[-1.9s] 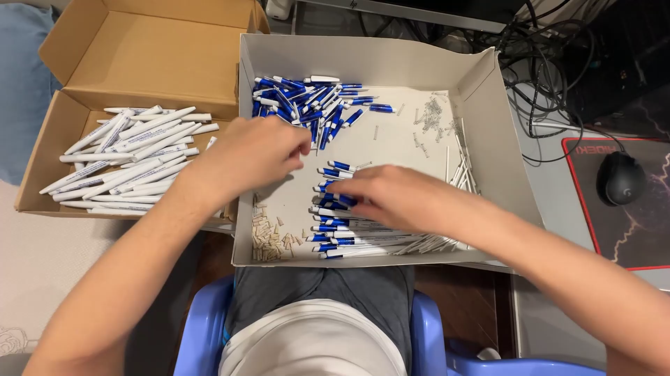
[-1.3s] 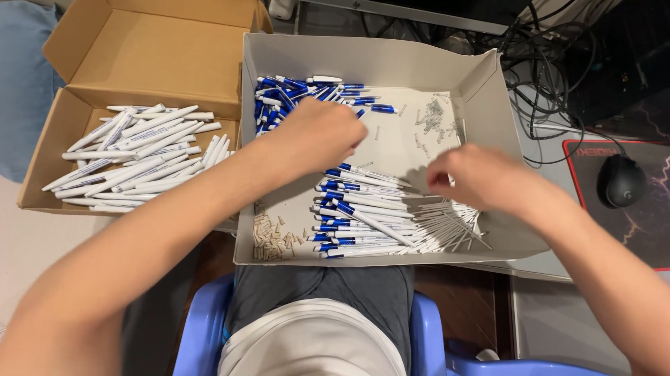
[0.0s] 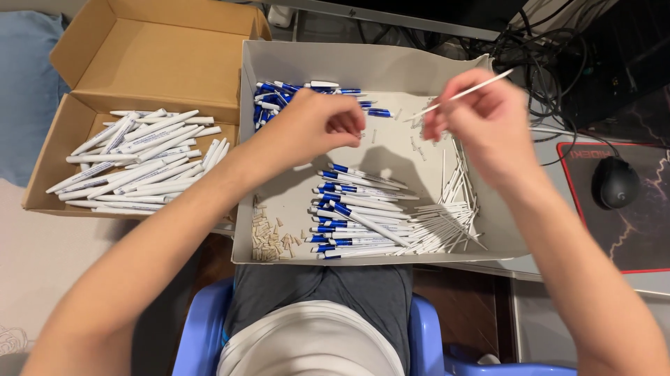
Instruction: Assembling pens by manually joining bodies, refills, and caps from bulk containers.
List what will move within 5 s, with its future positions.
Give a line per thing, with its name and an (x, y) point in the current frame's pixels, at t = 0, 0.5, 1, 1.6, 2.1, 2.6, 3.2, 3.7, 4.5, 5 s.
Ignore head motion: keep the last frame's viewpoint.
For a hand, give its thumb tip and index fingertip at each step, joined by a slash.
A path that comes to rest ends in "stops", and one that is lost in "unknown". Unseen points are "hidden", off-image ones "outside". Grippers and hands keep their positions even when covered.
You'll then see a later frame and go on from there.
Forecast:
thin white ink refill: (461, 94) (412, 131) (409, 135) (405, 141) (395, 152) (378, 158) (380, 151) (381, 151) (390, 152) (400, 137)
small metal spring: (362, 134) (362, 139) (363, 143) (365, 146) (369, 150) (368, 149) (367, 146) (368, 146) (367, 149) (375, 136)
blue pen cap with white clip: hidden hidden hidden hidden hidden hidden hidden (300, 161) (340, 141) (336, 140)
left hand: (360, 144)/(361, 138) (351, 145)/(356, 145) (353, 149)/(358, 148) (356, 152)/(362, 150) (359, 153)/(366, 149) (360, 152)/(368, 142) (295, 151)/(299, 145) (287, 155)/(291, 152) (337, 147)/(341, 139) (332, 146)/(341, 137)
right hand: (444, 111)/(442, 102) (398, 142)/(396, 135) (392, 147)/(390, 142) (388, 153)/(386, 146) (385, 152)/(375, 154) (373, 157)/(358, 160) (384, 153)/(374, 151) (384, 153)/(375, 152) (384, 151)/(373, 149) (392, 137)/(385, 135)

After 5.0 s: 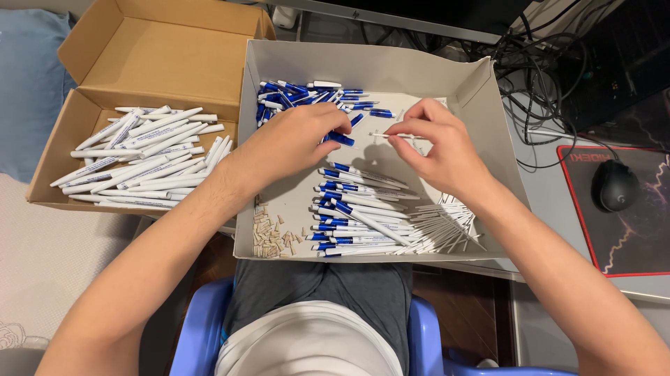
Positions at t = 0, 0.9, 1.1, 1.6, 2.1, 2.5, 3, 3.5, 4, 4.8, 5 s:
thin white ink refill: (402, 136) (390, 144) (388, 142) (393, 139) (389, 142) (388, 142) (391, 138) (403, 136) hidden hidden hidden
small metal spring: (378, 135) (383, 136) (385, 132) (390, 128) (384, 132) (382, 132) (384, 129) (383, 130) hidden hidden hidden
white pen barrel: hidden hidden hidden hidden hidden hidden (209, 123) (350, 135) (352, 146) (355, 143) (343, 142)
blue pen cap with white clip: (339, 138) (297, 163) (296, 163) (289, 164) (289, 164) (289, 164) (289, 164) hidden hidden hidden hidden
left hand: (335, 145)/(344, 135) (280, 154)/(286, 155) (280, 155)/(286, 154) (274, 73)/(269, 76) (210, 139)/(199, 143) (212, 148)/(198, 156) (219, 112)/(209, 108) (360, 139)/(362, 132) (361, 149)/(366, 144) (360, 150)/(373, 137) (351, 132)/(366, 105)
right hand: (394, 136)/(388, 134) (391, 144)/(382, 144) (390, 145)/(383, 146) (397, 144)/(396, 150) (391, 148)/(392, 153) (391, 148)/(392, 153) (397, 144)/(389, 146) (402, 132)/(388, 134) (391, 141)/(379, 142) (425, 119)/(397, 83) (401, 135)/(385, 137)

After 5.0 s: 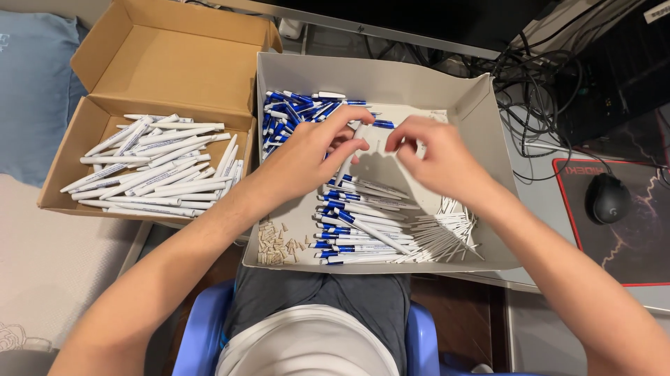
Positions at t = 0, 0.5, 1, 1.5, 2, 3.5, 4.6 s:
white pen barrel: (349, 155) (343, 119) (338, 107) (327, 101) (324, 101) (350, 161) (342, 155)
left hand: (357, 145)/(372, 120) (348, 121)/(359, 98) (342, 113)/(348, 88) (330, 106)/(329, 82) (327, 107)/(326, 85) (363, 171)/(373, 170) (357, 162)/(363, 156)
right hand: (404, 147)/(388, 149) (344, 168)/(337, 165) (304, 181)/(304, 173) (301, 187)/(298, 175) (289, 231)/(282, 220) (387, 174)/(382, 184) (393, 141)/(382, 137)

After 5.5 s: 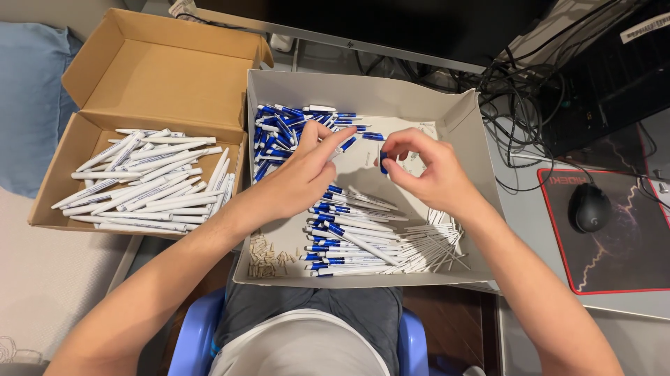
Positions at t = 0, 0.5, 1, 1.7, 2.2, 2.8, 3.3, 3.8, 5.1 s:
white pen barrel: (327, 151) (333, 167) (334, 172) stops
blue pen cap with white clip: (383, 163) (381, 165) (379, 167) (377, 171) stops
left hand: (326, 163)/(355, 131) (345, 169)/(352, 157) (345, 173)/(353, 164) (349, 178)/(355, 168) (350, 174)/(357, 169) (348, 180)/(357, 171) (352, 181)/(356, 172) (348, 174)/(357, 166) (348, 179)/(355, 167)
right hand: (383, 162)/(383, 148) (378, 168)/(373, 159) (376, 170)/(371, 162) (371, 174)/(366, 167) (371, 177)/(365, 166) (373, 169)/(367, 184) (374, 176)/(365, 172) (374, 178)/(365, 158) (374, 174)/(366, 178)

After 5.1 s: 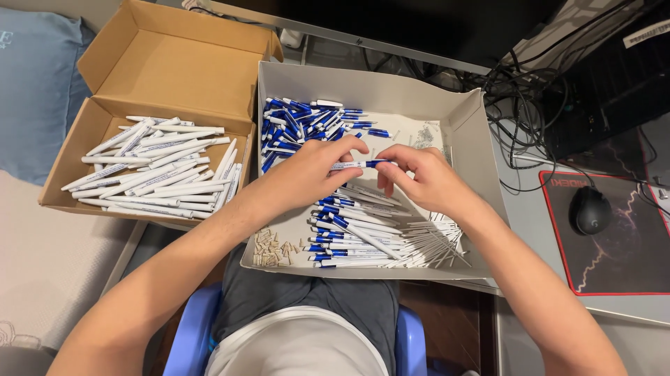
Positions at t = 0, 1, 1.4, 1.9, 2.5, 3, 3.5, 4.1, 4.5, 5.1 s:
white pen barrel: (340, 166) (346, 170) (349, 166) (349, 166) (349, 170) (350, 169) (357, 173) stops
blue pen cap with white clip: (378, 163) (388, 164) (390, 165) (391, 166) (391, 167) (384, 167) (390, 164) stops
left hand: (355, 170)/(362, 159) (357, 169)/(371, 167) (357, 169)/(373, 160) (358, 170)/(369, 164) (361, 173)/(367, 171) (365, 176)/(378, 169) (353, 177)/(373, 170) (355, 178)/(374, 161) (358, 176)/(369, 155) (357, 178)/(367, 161)
right hand: (380, 166)/(372, 171) (388, 169)/(383, 160) (384, 176)/(377, 147) (380, 177)/(371, 153) (385, 171)/(386, 176) (388, 158)/(373, 167) (387, 164)/(381, 171) (389, 171)/(381, 164) (390, 173)/(383, 145) (388, 175)/(383, 151)

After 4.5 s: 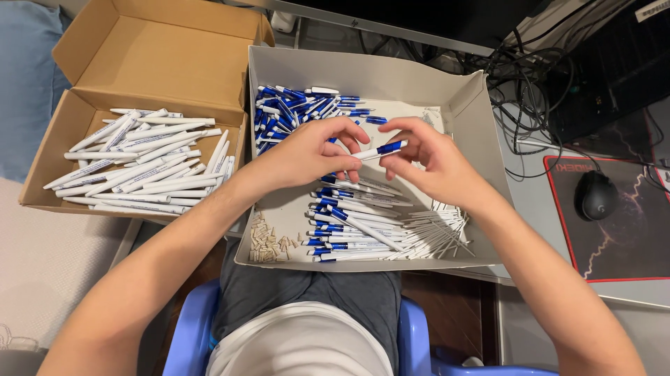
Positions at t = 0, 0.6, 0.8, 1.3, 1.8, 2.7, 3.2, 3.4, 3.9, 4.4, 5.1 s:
white pen barrel: (354, 158) (354, 160) (356, 164) (356, 163) (356, 167) (355, 165) (345, 175) (348, 180) (346, 178) (418, 167) (379, 221)
blue pen cap with white clip: (392, 147) (393, 153) (391, 154) (389, 157) (387, 162) (387, 158) (389, 152) (385, 137) (380, 134) (435, 117) (342, 202)
left hand: (356, 166)/(368, 144) (355, 169)/(365, 150) (358, 172)/(367, 153) (359, 172)/(366, 155) (360, 176)/(368, 159) (359, 174)/(367, 159) (361, 175)/(369, 161) (361, 171)/(371, 156) (360, 172)/(368, 143) (337, 161)/(338, 154) (289, 177)/(287, 175)
right hand: (390, 162)/(382, 133) (388, 164)/(382, 139) (387, 159)/(383, 160) (389, 154)/(386, 171) (389, 154)/(389, 173) (391, 156)/(385, 169) (389, 152)/(383, 155) (392, 150)/(386, 120) (386, 155)/(378, 116) (433, 119)/(417, 96) (351, 209)/(348, 202)

